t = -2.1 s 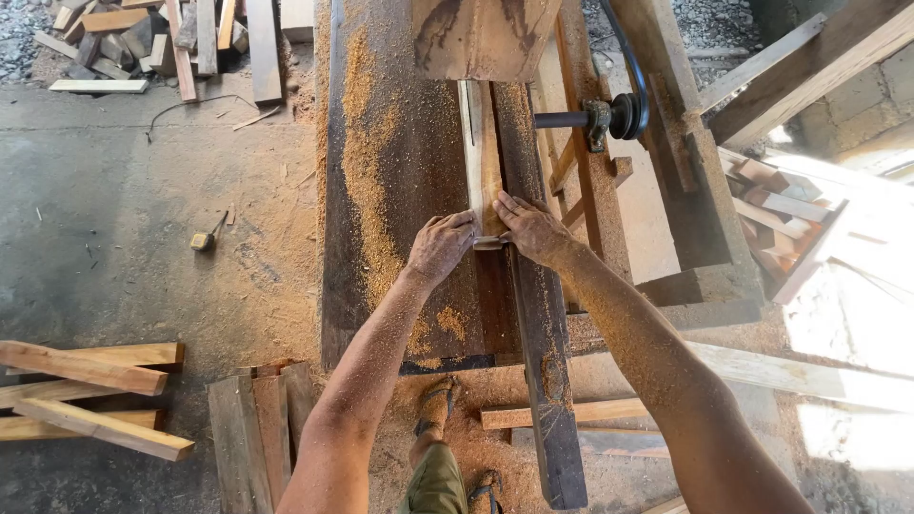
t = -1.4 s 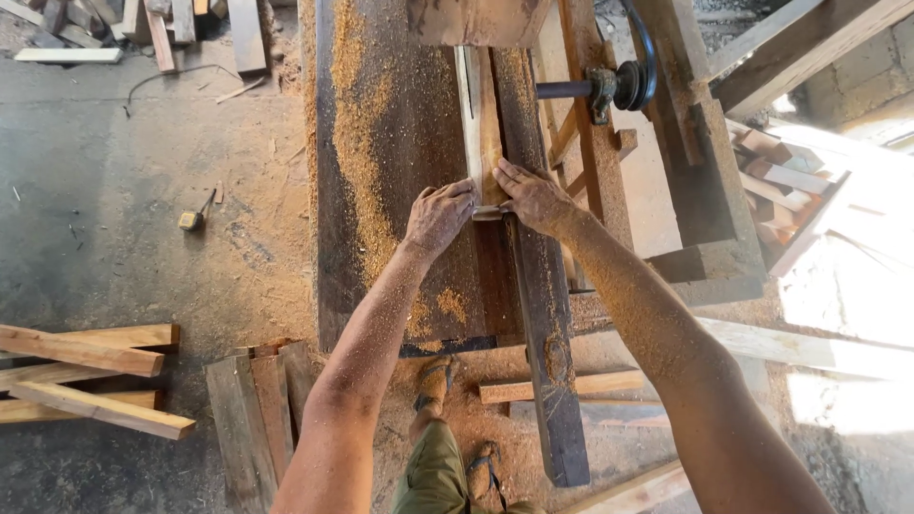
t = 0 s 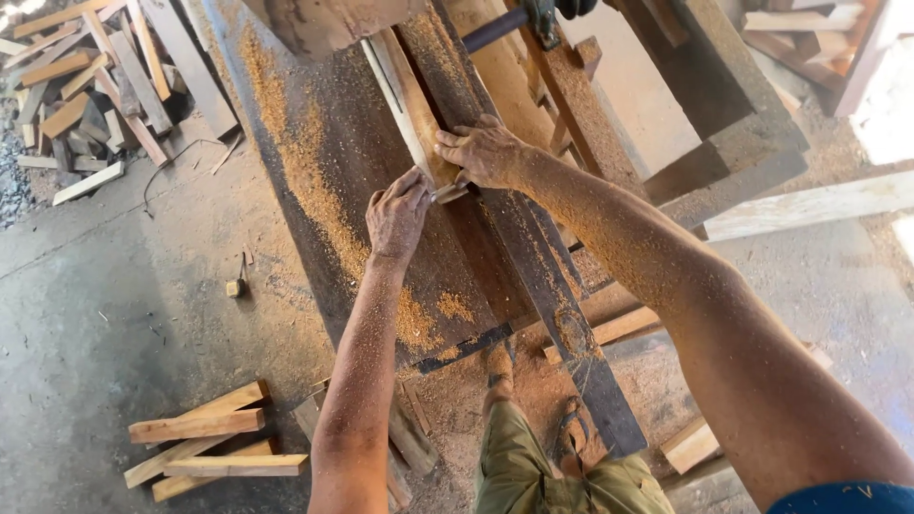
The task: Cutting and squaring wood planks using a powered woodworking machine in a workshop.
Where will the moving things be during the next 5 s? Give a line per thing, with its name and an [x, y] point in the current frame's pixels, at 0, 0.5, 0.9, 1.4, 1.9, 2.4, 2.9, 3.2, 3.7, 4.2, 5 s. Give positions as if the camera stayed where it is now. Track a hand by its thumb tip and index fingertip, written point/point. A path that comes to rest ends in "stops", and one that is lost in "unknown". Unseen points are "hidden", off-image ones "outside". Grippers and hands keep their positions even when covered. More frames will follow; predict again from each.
left hand: [429, 198]/[425, 181] [430, 193]/[426, 176] [430, 192]/[425, 176] [429, 185]/[424, 172] [430, 185]/[425, 175] [430, 181]/[423, 175] [425, 176]/[420, 170] [426, 176]/[421, 172] [429, 174]/[424, 170] [427, 172]/[423, 163] [422, 161]/[418, 159]
right hand: [455, 184]/[434, 145] [455, 181]/[435, 140] [458, 177]/[437, 144] [457, 180]/[437, 139] [458, 176]/[437, 136] [455, 172]/[436, 133] [453, 167]/[432, 128] [453, 165]/[436, 125] [450, 164]/[434, 122] [454, 160]/[434, 122] [452, 154]/[433, 116]

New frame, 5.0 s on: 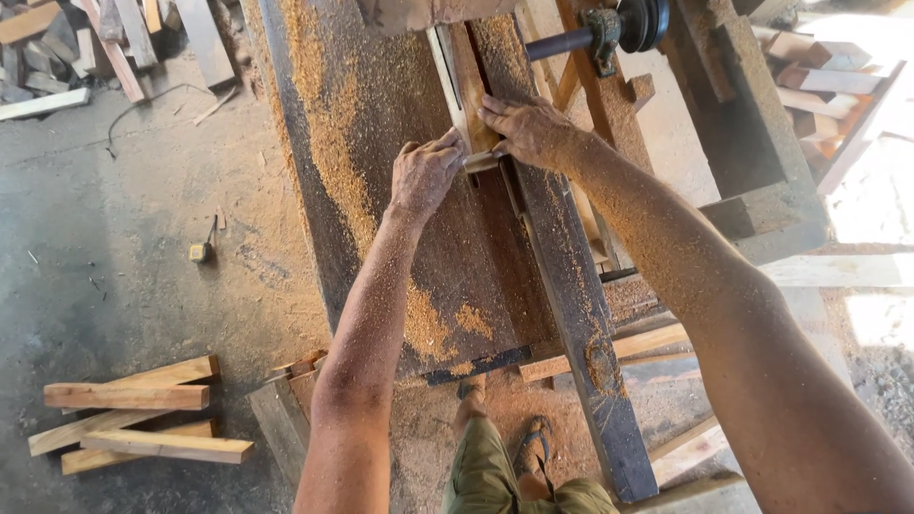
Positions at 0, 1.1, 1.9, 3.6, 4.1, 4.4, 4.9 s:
squared yellowish wood plank: [467, 93] [468, 90] [467, 90] outside stops
thin wood offcut strip: hidden hidden hidden outside outside [321, 131] [285, 417]
left hand: [462, 158]/[457, 155] [460, 149]/[454, 150] [458, 143]/[452, 145] [407, 112]/[376, 72] [363, 99]/[310, 76] [348, 286]/[326, 255] outside/[345, 505]
right hand: [494, 157]/[481, 114] [491, 151]/[478, 105] [490, 141]/[477, 98] [550, 72]/[572, 85] unknown

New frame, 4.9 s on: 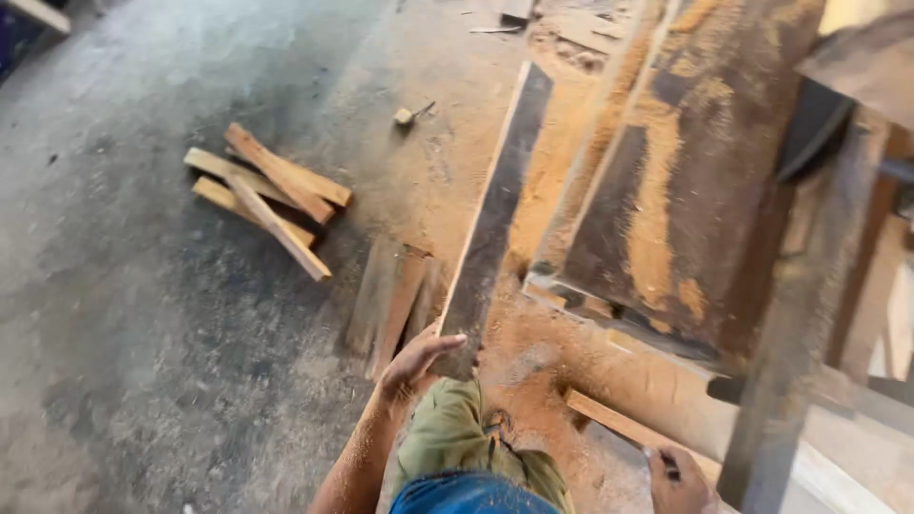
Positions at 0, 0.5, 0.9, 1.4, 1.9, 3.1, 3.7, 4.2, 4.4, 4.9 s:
squared yellowish wood plank: [854, 14] [854, 14] [854, 14] [854, 14] [854, 14] [543, 59] [339, 74] [297, 139] stops
thin wood offcut strip: [494, 221] [379, 300] outside outside stops
left hand: [459, 337]/[469, 321] [396, 331]/[397, 336] [394, 9]/outside [533, 18]/outside outside unknown
right hand: [653, 446]/[666, 446] [551, 306]/[556, 300] [548, 228]/[553, 228] [585, 98]/[587, 107] [679, 81]/[682, 89] outside [349, 61]/[355, 71] [415, 84]/[397, 106] [431, 99]/[421, 125] [381, 248]/[377, 254]

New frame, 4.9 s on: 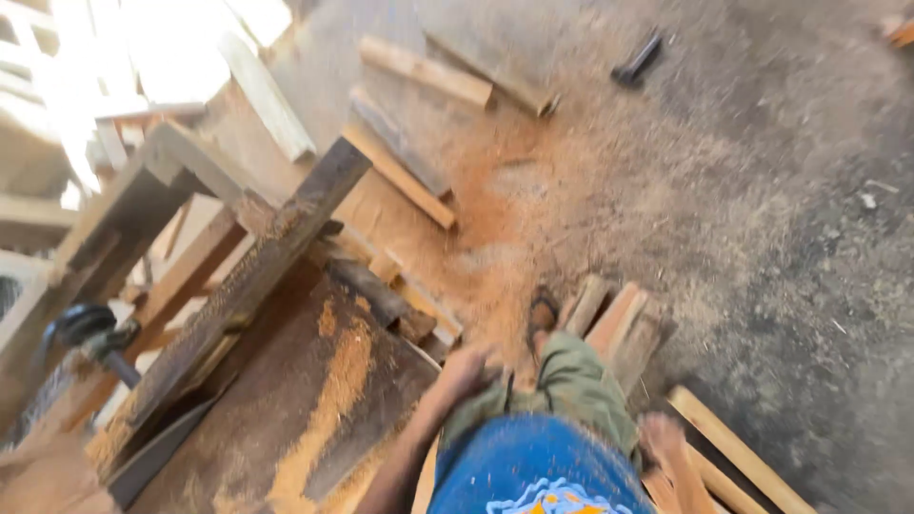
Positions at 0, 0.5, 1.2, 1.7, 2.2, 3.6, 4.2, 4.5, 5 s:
thick orange-brown timber block: [426, 73] [426, 73] [426, 73] [420, 58] [407, 15] [561, 165] [338, 240] [318, 238] [310, 290]
left hand: [500, 377]/[496, 353] [522, 217]/[516, 200] [490, 102]/[483, 121] [492, 80]/[460, 105] [409, 19]/[427, 37] [745, 85]/[668, 115] [359, 267]/[367, 275] [330, 269]/[347, 280] [305, 314]/[317, 294]
right hand: [636, 422]/[643, 416] [685, 261]/[690, 259] unknown

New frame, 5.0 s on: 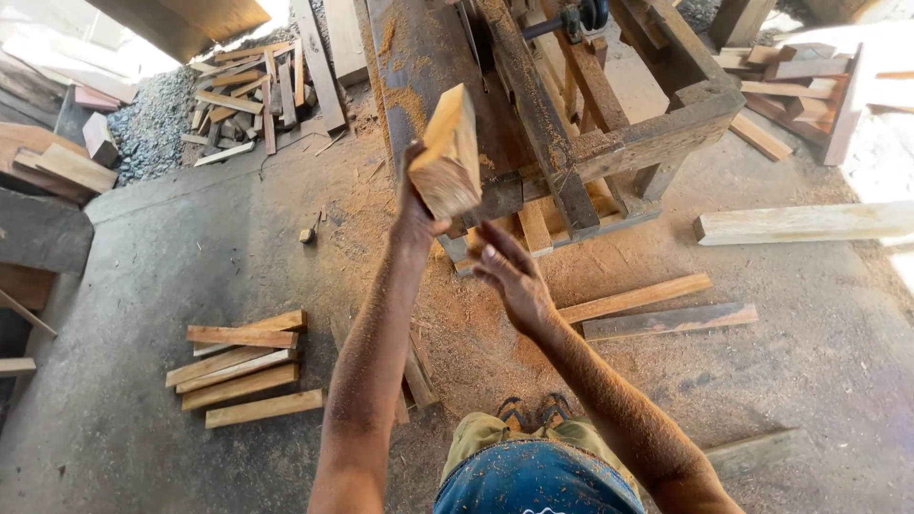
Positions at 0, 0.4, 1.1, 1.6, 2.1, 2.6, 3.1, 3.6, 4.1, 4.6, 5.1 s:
thick orange-brown timber block: [447, 151] [409, 118] [437, 122] [441, 120] [464, 147] [493, 158] [489, 109] [487, 86] [491, 87] [498, 89] [502, 88]
left hand: [422, 141]/[451, 155] [386, 119]/[420, 133] [411, 91]/[452, 121] [415, 92]/[457, 122] [449, 175]/[467, 182] [482, 226]/[484, 227] [469, 158]/[459, 155] [468, 115]/[460, 116] [469, 108]/[463, 110] [468, 104]/[464, 107] [469, 96]/[463, 101]
right hand: [494, 245]/[490, 220] [482, 293]/[481, 276] [479, 285]/[477, 273] [476, 282]/[476, 270] [492, 281]/[483, 273] [513, 290]/[504, 296] [491, 241]/[503, 238] [489, 188]/[503, 192] [493, 167]/[506, 178] [493, 162]/[506, 168] [492, 157]/[505, 161]

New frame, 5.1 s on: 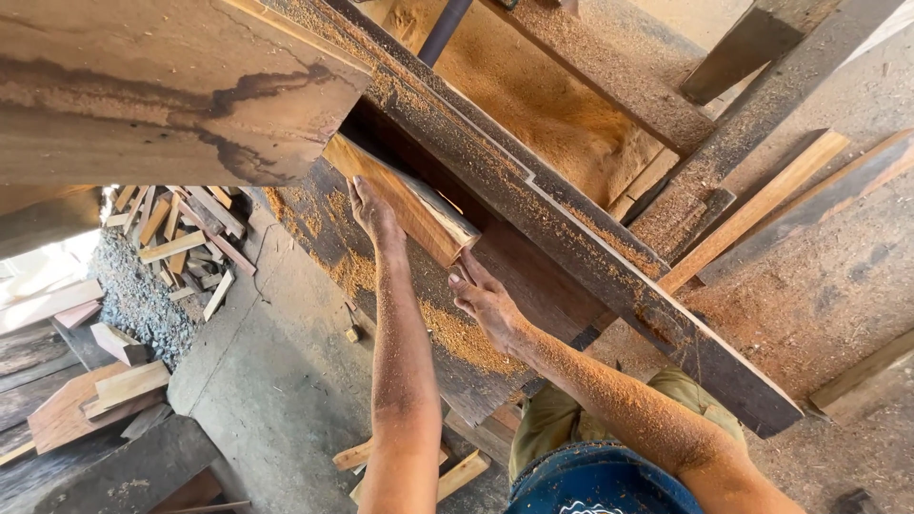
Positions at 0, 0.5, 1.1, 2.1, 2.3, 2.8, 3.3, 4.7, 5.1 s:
thick orange-brown timber block: [401, 197] [405, 197] [408, 189] [393, 176] [384, 174] [352, 182] [310, 195] outside [573, 497]
left hand: [355, 180]/[350, 175] [350, 171]/[344, 168] [346, 161]/[338, 155] [315, 119]/[322, 114] [310, 113]/[317, 108] [323, 169]/[321, 167] [327, 223]/[335, 216] outside/[580, 484] outside/[638, 467]
right hand: [455, 286]/[465, 251] [447, 272]/[459, 239] [439, 254]/[451, 224] [418, 233]/[428, 201] [403, 216]/[414, 185] [420, 312]/[424, 283] [548, 354]/[551, 321] outside outside

